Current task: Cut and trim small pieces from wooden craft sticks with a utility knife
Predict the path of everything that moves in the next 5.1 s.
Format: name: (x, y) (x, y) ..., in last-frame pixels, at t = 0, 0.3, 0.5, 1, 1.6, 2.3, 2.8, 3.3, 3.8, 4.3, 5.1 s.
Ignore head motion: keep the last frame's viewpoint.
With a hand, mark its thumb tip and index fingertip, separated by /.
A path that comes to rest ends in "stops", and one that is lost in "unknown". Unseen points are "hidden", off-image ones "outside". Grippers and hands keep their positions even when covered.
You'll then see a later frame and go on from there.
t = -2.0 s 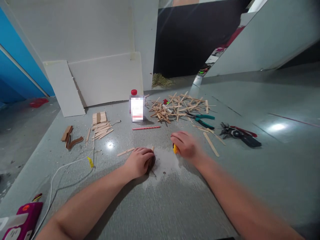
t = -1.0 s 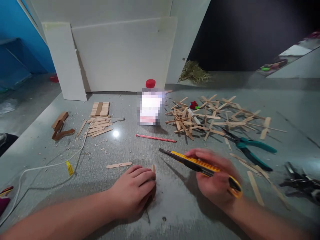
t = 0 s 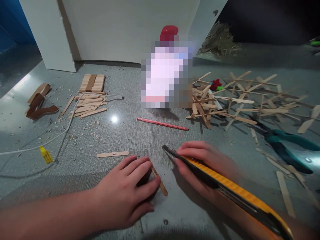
yellow and black utility knife: (218, 183) (222, 178) (223, 176) (226, 182) (220, 195) (215, 194) (214, 195) (205, 202) (204, 204) (201, 205) (201, 208)
left hand: (153, 207)/(160, 181) (155, 211)/(160, 178) (154, 208)/(160, 178) (155, 211)/(159, 177) (156, 209)/(155, 173) (148, 200)/(155, 172) (146, 199)/(155, 172) (147, 200)/(156, 172) (155, 214)/(154, 171) stops
right hand: (177, 159)/(176, 156) (176, 158)/(175, 154) (179, 158)/(177, 155) (174, 164)/(172, 163) (171, 172)/(167, 175) (170, 173)/(166, 177) (170, 173)/(166, 178) (170, 178)/(163, 181) (172, 182)/(163, 183) (172, 185)/(161, 183) (172, 186)/(164, 185)

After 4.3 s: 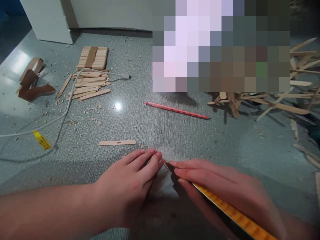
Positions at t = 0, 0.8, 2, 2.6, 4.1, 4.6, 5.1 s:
yellow and black utility knife: (225, 209) (224, 213) (225, 215) (244, 222) (248, 235) (232, 228) (223, 232)
wooden craft stick: (166, 166) (165, 165) (166, 166) (166, 165) (164, 181) (163, 180) (163, 178)
left hand: (161, 210)/(162, 163) (159, 207)/(162, 163) (157, 207)/(162, 163) (161, 213)/(161, 163) (161, 227)/(161, 179) (157, 220)/(161, 177) (160, 230)/(161, 178)
right hand: (183, 181)/(172, 179) (185, 182)/(176, 182) (191, 188)/(180, 182) (189, 184)/(182, 184) (184, 193)/(177, 196) (184, 195)/(177, 198) (179, 195)/(172, 198)

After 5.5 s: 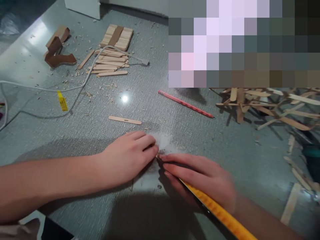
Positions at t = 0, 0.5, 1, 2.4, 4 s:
yellow and black utility knife: (207, 203) (193, 196) (183, 195) (168, 163) (169, 169)
wooden craft stick: (158, 157) (160, 155) (162, 155) (173, 151) (174, 155)
left hand: (154, 158)/(156, 153) (153, 151)/(151, 153) (154, 151)/(150, 153) (162, 149)/(159, 153) (165, 155)/(166, 157)
right hand: (169, 169)/(163, 170) (174, 172)/(158, 165) (173, 178)/(153, 170) (173, 184)/(156, 175) (179, 194)/(160, 185)

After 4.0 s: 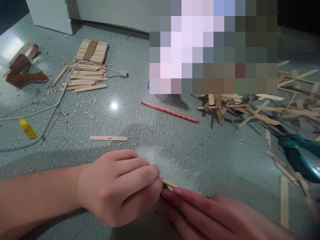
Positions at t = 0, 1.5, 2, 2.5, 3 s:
yellow and black utility knife: (165, 189) (157, 175) (156, 177) (156, 178) (158, 181)
wooden craft stick: (165, 182) (158, 167) (156, 168) (156, 170) (155, 172)
left hand: (155, 188)/(158, 183) (150, 169)/(145, 175) (144, 173)/(146, 178) (148, 189)/(150, 189) (152, 197)/(152, 194)
right hand: (180, 222)/(158, 211) (164, 205)/(157, 200) (164, 203)/(155, 203) (167, 204)/(156, 198) (173, 207)/(155, 195)

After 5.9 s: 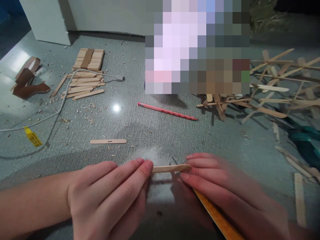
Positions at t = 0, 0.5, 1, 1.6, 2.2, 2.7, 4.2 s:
yellow and black utility knife: hidden hidden (220, 196) (210, 190) (208, 192) (206, 199) (209, 194)

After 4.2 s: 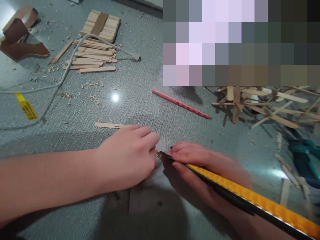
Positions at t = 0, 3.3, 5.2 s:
yellow and black utility knife: (233, 191) (177, 200) (180, 210)
wooden craft stick: (158, 154) (179, 169) (165, 189)
left hand: (154, 153)/(143, 159) (170, 190)/(166, 174) (140, 207)/(149, 195)
right hand: (176, 162)/(173, 167) (180, 203)/(169, 209) (169, 194)/(179, 212)

